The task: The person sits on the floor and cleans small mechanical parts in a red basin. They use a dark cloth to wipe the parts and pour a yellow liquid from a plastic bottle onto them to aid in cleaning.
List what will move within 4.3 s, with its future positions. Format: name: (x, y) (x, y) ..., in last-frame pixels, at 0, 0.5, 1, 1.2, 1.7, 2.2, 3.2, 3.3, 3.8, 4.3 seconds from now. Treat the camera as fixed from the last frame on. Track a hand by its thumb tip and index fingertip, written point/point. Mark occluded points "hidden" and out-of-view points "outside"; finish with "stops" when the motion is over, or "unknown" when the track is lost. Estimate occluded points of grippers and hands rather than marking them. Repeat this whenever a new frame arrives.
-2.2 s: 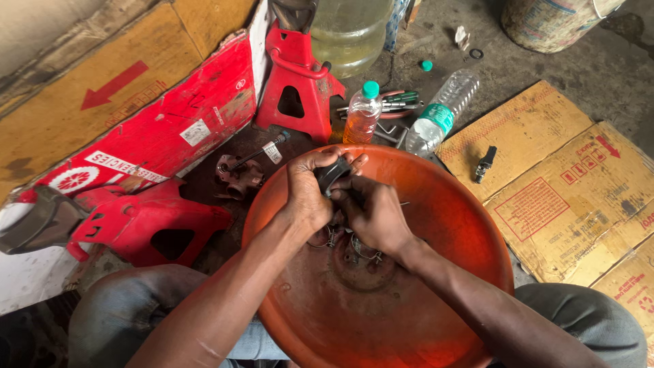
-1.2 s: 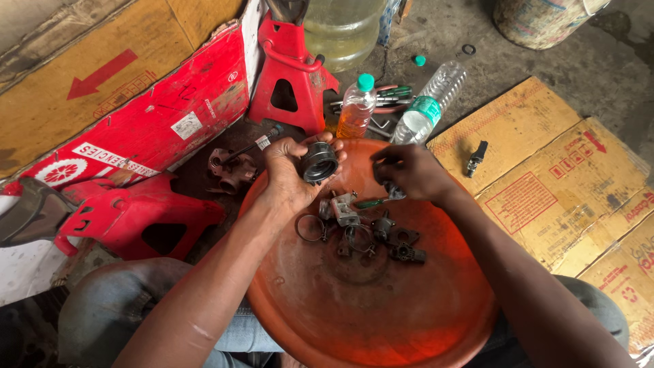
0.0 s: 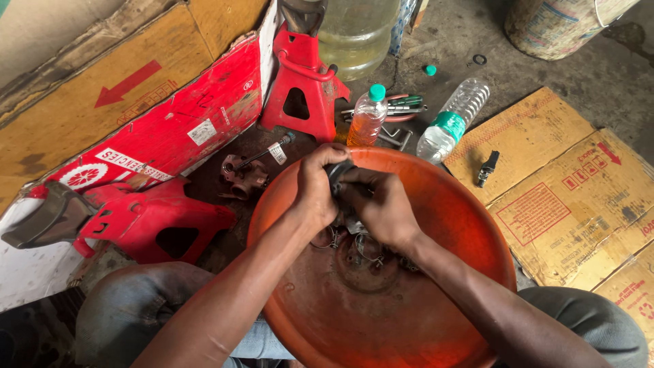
dark cloth rag: (350, 192) (382, 165) (352, 185) (352, 192) (341, 197) (346, 187) (349, 197) (351, 188) (371, 168) (362, 182)
left hand: (337, 157)/(341, 155) (332, 153)/(337, 156) (346, 158)/(350, 161) (338, 157)/(346, 162) (345, 165)/(346, 169) (334, 155)/(340, 155) (340, 159)/(341, 158) (339, 155)/(340, 156) (332, 158)/(338, 162) (340, 154)/(344, 165)
right hand: (343, 197)/(338, 183) (380, 175)/(383, 149) (359, 211)/(353, 176) (357, 206)/(355, 187) (353, 213)/(354, 195) (348, 191)/(355, 183) (355, 200)/(347, 188) (357, 190)/(349, 188) (385, 183)/(361, 166) (362, 184)/(365, 178)

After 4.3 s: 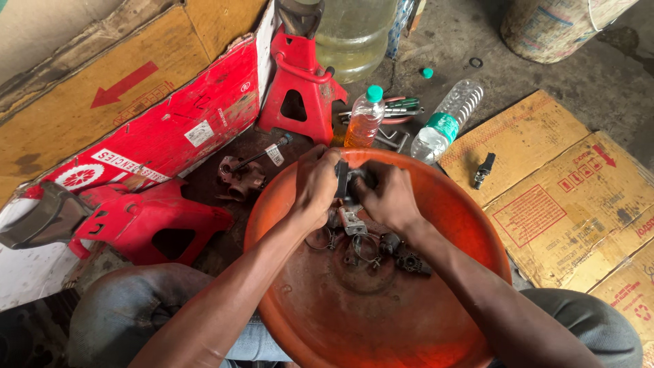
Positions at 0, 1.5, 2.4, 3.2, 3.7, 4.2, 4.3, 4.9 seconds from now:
black rubber ring-shaped coupling: (343, 181) (336, 179) (328, 169) (326, 176) (334, 185) (333, 182) (335, 177) (332, 189)
dark cloth rag: (359, 182) (355, 180) (353, 180) (386, 175) (357, 187) (346, 196) (345, 198) (360, 182)
left hand: (336, 154)/(340, 165) (336, 161)/(344, 157) (321, 140)/(331, 144) (310, 151)/(327, 151) (337, 153)/(340, 165) (332, 149)/(337, 160) (329, 146)/(335, 156) (340, 148)/(342, 163)
right hand: (359, 183)/(362, 177) (359, 185)/(354, 173) (369, 186)/(361, 172) (374, 178)/(379, 167) (368, 204)/(348, 185) (345, 207)/(334, 192) (343, 193)/(335, 200) (358, 210)/(339, 190)

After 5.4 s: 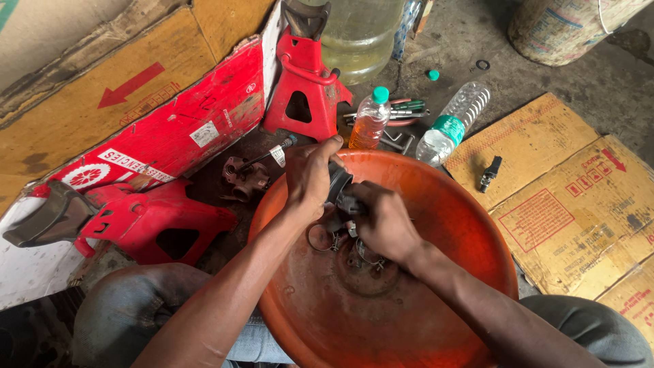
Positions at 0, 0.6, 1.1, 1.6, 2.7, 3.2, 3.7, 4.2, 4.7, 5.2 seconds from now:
black rubber ring-shaped coupling: (337, 183) (331, 190) (344, 185) (340, 184) (334, 178) (331, 176) (328, 182) (346, 193) (346, 190) (335, 191)
dark cloth rag: (349, 203) (369, 182) (351, 203) (364, 190) (391, 181) (369, 287) stops
plastic bottle of yellow liquid with green cap: (370, 120) (370, 120) (370, 120) (370, 120) (370, 120) (370, 120) (370, 132) (456, 135) (464, 130) (472, 129)
left hand: (337, 140)/(338, 166) (330, 153)/(337, 169) (349, 155)/(351, 172) (343, 156)/(345, 176) (329, 149)/(351, 165) (320, 161)/(341, 156) (323, 161)/(335, 168) (354, 193)/(360, 184) (350, 214)/(361, 184) (343, 172)/(347, 177)
right hand: (354, 212)/(343, 193) (389, 200)/(362, 180) (348, 204)/(340, 197) (365, 216)/(345, 193) (402, 191)/(376, 174) (396, 183)/(382, 166) (389, 113)/(364, 133) (434, 154)/(448, 119) (434, 152)/(452, 119) (440, 149)/(463, 116)

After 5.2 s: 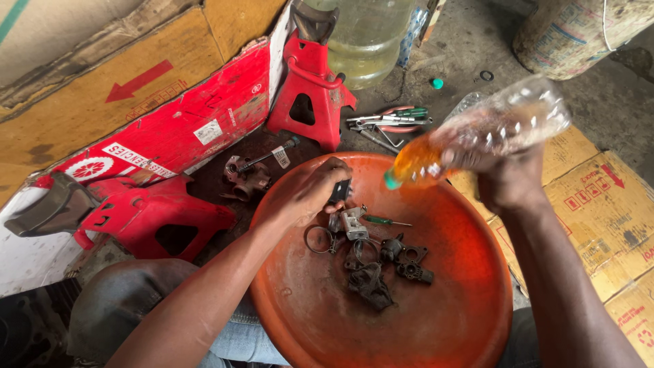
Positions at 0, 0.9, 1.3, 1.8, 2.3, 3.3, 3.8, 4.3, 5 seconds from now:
black rubber ring-shaped coupling: (339, 190) (331, 184) (335, 186) (342, 186) (346, 188) (334, 186) (328, 182) (336, 187) (339, 190)
left hand: (348, 171)/(352, 177) (336, 161)/(345, 172) (336, 162)/(343, 176) (344, 172)/(345, 172) (350, 205)/(351, 176) (343, 161)/(344, 173) (328, 160)/(341, 169) (340, 169)/(346, 174) (336, 169)/(349, 184)
right hand: (447, 152)/(471, 119) (436, 160)/(462, 124) (436, 166)/(457, 129) (435, 158)/(462, 120) (443, 160)/(462, 122) (452, 151)/(477, 115) (441, 155)/(462, 120) (451, 146)/(475, 112) (447, 149)/(468, 117)

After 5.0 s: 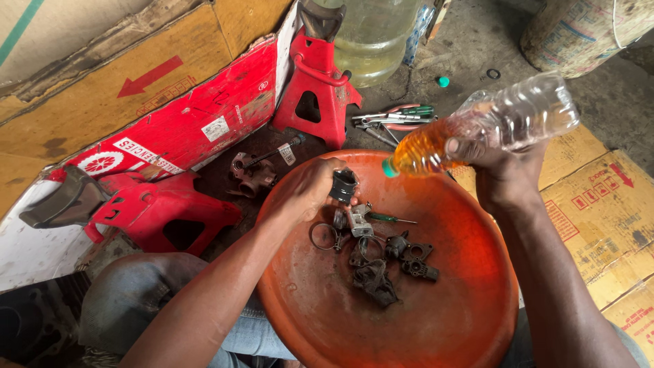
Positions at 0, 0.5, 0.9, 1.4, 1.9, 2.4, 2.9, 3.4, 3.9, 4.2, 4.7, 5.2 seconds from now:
black rubber ring-shaped coupling: (342, 186) (341, 186) (337, 176) (340, 175) (343, 172) (350, 180) (352, 183) (354, 172) (356, 172) (359, 179) (350, 180) (340, 185)
plastic bottle of yellow liquid with green cap: (483, 127) (479, 131) (478, 131) (472, 133) (476, 133) (476, 133) (473, 132) (477, 125) (484, 125) (483, 130) (485, 121) (489, 117)
left hand: (340, 165)/(352, 181) (353, 165)/(355, 174) (338, 145)/(343, 165) (339, 156)/(346, 164) (345, 166)/(352, 165) (364, 202)/(351, 169) (347, 196)/(359, 169) (367, 187)/(354, 157) (358, 181)/(360, 164) (354, 200)/(360, 168) (341, 195)/(345, 170) (337, 160)/(345, 172)
right hand: (450, 144)/(471, 113) (450, 147)/(474, 112) (443, 153)/(464, 124) (429, 155)/(456, 124) (444, 150)/(468, 119) (445, 152)/(465, 120) (438, 152)/(461, 121) (453, 136)/(475, 110) (462, 131)/(482, 109) (482, 115)/(472, 116) (458, 130)/(480, 104) (464, 129)/(488, 102)

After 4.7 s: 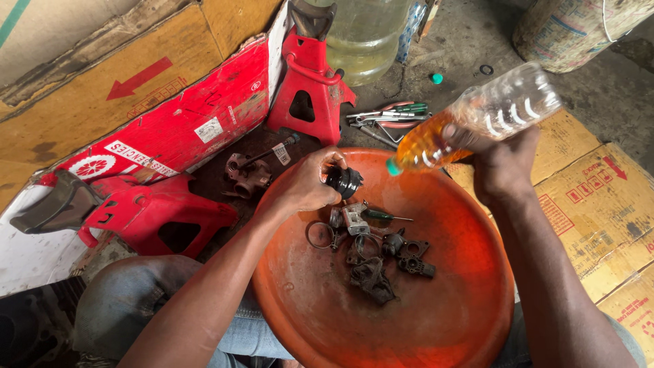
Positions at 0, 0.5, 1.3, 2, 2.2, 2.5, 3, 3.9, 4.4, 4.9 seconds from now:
black rubber ring-shaped coupling: (344, 181) (334, 186) (335, 189) (331, 182) (328, 181) (335, 173) (342, 186) (343, 192) (343, 197) (327, 174)
plastic bottle of yellow liquid with green cap: (476, 121) (480, 117) (472, 125) (481, 128) (481, 129) (477, 128) (460, 125) (466, 130) (464, 130) (473, 123)
left hand: (335, 197)/(339, 172) (331, 161)/(339, 173) (339, 163)/(345, 185) (331, 152)/(336, 177) (328, 150)/(332, 176) (354, 194)/(349, 178) (349, 160)/(342, 190) (341, 160)/(349, 189) (350, 226)/(358, 189) (350, 167)/(345, 170)
right hand: (450, 130)/(471, 103) (456, 129)/(478, 101) (442, 139)/(470, 104) (456, 139)/(488, 104) (455, 141)/(482, 107) (452, 141)/(476, 106) (437, 136)/(459, 107) (444, 139)/(465, 107) (439, 144)/(463, 110) (451, 139)/(473, 106)

